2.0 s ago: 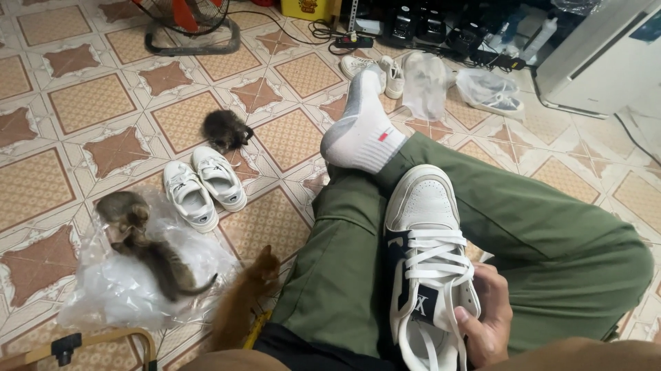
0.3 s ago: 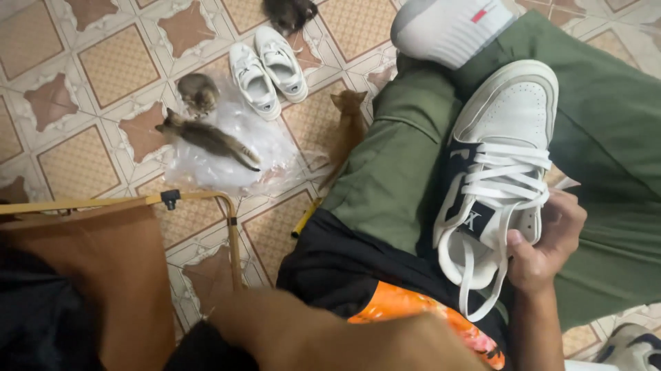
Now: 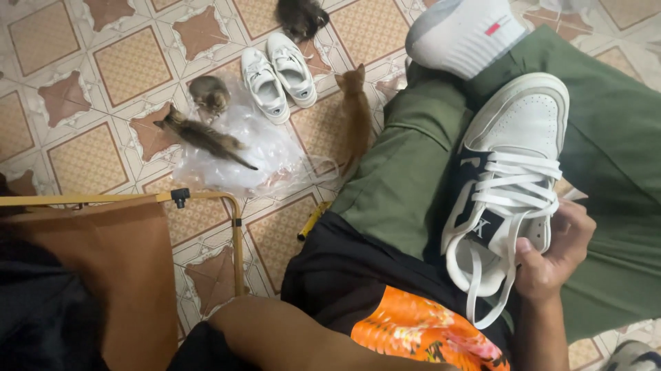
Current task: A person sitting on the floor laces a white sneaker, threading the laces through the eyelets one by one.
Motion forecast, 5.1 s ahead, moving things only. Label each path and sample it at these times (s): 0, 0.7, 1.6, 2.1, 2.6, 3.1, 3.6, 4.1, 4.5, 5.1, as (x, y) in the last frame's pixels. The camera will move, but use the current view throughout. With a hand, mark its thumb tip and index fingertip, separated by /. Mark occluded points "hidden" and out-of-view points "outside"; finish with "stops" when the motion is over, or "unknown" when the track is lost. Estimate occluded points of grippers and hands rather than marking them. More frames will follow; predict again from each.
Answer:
white and black sneaker: (508, 183) (516, 180) (515, 195) (517, 194) (517, 198) (513, 201) (513, 200) (496, 204) (498, 207) (516, 204)
white shoelace: (514, 191) (524, 194) (519, 209) (550, 219) (552, 218) (543, 214) (543, 220) (557, 250) (538, 264) (554, 225)
right hand: (522, 243)/(556, 205) (523, 249)/(556, 214) (517, 250)/(555, 214) (510, 255)/(542, 220) stops

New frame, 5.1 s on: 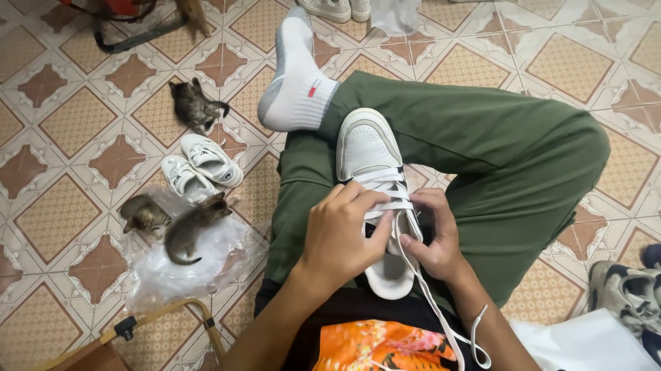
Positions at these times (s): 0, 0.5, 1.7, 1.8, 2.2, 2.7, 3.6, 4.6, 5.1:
white shoelace: (398, 206) (403, 207) (400, 214) (401, 215) (421, 296) (427, 299) (421, 208) (436, 201) (432, 200)
left hand: (390, 217)/(390, 206) (400, 208)/(398, 199) (399, 219)/(394, 213) (413, 227)/(402, 217) (435, 210)/(418, 207) (433, 209)/(422, 202) (430, 212)/(422, 210) (433, 216)/(429, 195) (419, 219)/(432, 199)
right hand: (397, 237)/(410, 195) (395, 238)/(410, 195) (397, 236)/(410, 196) (398, 234)/(409, 197) (408, 218)/(410, 199) (405, 215)/(409, 202) (430, 220)/(426, 205) (447, 193)/(450, 195) (430, 207)/(421, 204)

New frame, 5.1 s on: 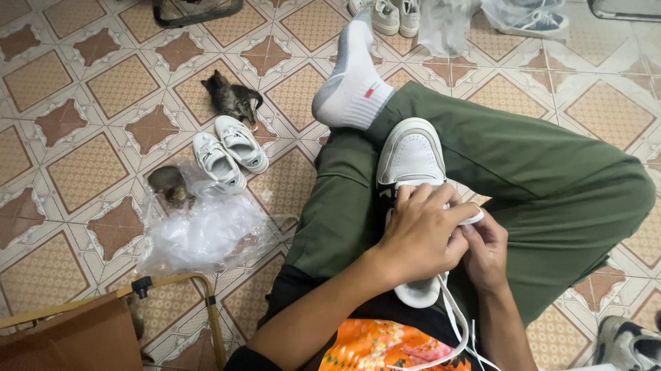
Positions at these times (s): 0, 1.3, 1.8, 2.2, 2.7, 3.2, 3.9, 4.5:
white and black sneaker: (413, 196) (418, 200) (423, 201) stops
white shoelace: (470, 218) (478, 221) (472, 231) (485, 226) (482, 241) (493, 243) (485, 248) (494, 246)
left hand: (459, 233)/(474, 216) (461, 247)/(465, 224) (467, 244)/(463, 231) (463, 236)/(454, 232) (466, 228)/(448, 234) stops
right hand: (463, 225)/(454, 222) (482, 214)/(473, 213) (458, 220)/(451, 229) (518, 208)/(506, 219) (452, 222)/(448, 217) (499, 206)/(486, 220) (446, 238)/(442, 220) (493, 208)/(489, 215)

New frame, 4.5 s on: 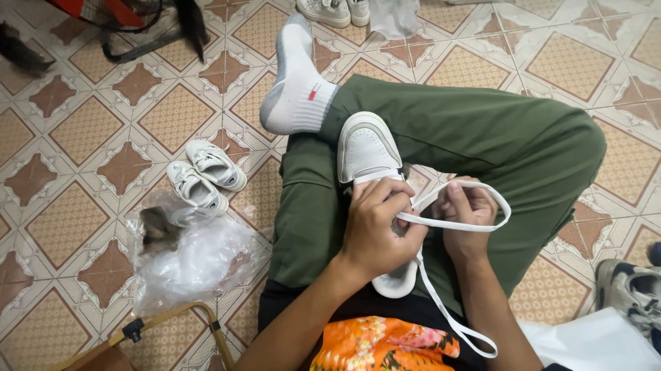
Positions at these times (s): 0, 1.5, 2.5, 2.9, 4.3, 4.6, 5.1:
white shoelace: (454, 225) (441, 221) (460, 221) (432, 211) (376, 200) (380, 201) (384, 208)
left hand: (416, 217)/(401, 228) (416, 216)/(398, 229) (413, 218)/(397, 231) (407, 200)/(395, 225) (362, 222)/(365, 209) (363, 223)/(365, 214) (370, 211)/(365, 223)
right hand: (455, 185)/(452, 192) (421, 201)/(413, 197) (480, 178)/(479, 186) (460, 175)/(450, 179) (412, 206)/(409, 201) (454, 189)/(434, 191) (463, 189)/(440, 192)

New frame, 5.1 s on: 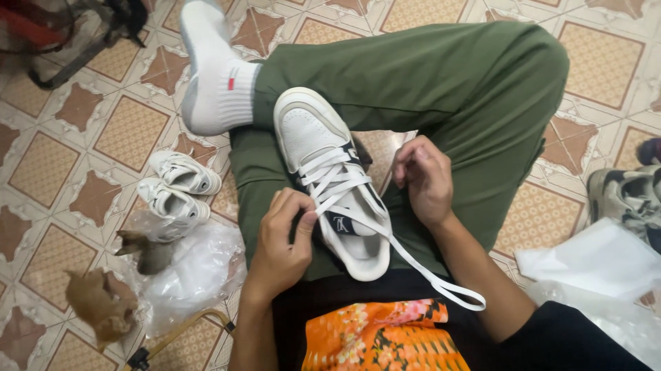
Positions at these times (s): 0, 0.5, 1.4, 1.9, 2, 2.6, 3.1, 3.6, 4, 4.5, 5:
white shoelace: (330, 198) (335, 197) (322, 199) (318, 191) (316, 192) (305, 192) (301, 196) (300, 198) (301, 197) (297, 191) (288, 205)
left hand: (314, 207)/(315, 219) (314, 215)/(311, 224) (313, 221)/(297, 209) (299, 197)/(284, 198) (296, 195)/(275, 198) (270, 192)/(252, 192) (264, 194)/(248, 198) (254, 197)/(273, 196) (260, 195)/(271, 194) (275, 191)/(258, 193) (236, 208)/(257, 199)
right hand: (422, 149)/(401, 157) (414, 154)/(397, 162) (370, 227)/(371, 169) (367, 217)/(378, 170) (368, 217)/(376, 171) (366, 217)/(373, 171) (366, 217)/(372, 173) (367, 216)/(369, 173) stops

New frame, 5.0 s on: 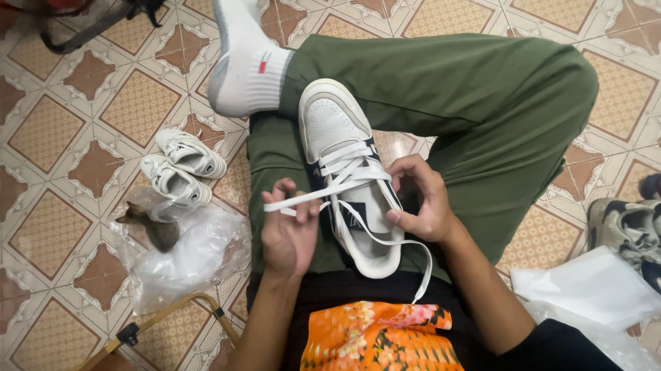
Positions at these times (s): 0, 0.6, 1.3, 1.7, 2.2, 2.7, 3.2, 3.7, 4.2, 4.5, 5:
white shoelace: (312, 196) (312, 197) (302, 192) (300, 205) (318, 216) (316, 205) (314, 218) (303, 206) (288, 224) (288, 219) (272, 215)
left hand: (262, 192)/(281, 186) (259, 195)/(288, 181) (271, 186)/(254, 200) (222, 204)/(247, 197) (269, 214)/(263, 222) (225, 197)/(263, 209) (236, 216)/(254, 235) (199, 199)/(241, 212) (209, 221)/(229, 236) (235, 220)/(225, 244) (165, 204)/(217, 217)
right hand: (385, 217)/(390, 174) (387, 216)/(391, 174) (384, 220)/(387, 175) (387, 220)/(390, 174) (439, 201)/(413, 166) (516, 172)/(469, 160) (514, 173)/(469, 166) (511, 173)/(466, 167) (501, 175)/(452, 161) (498, 173)/(451, 161) (487, 170)/(445, 160)

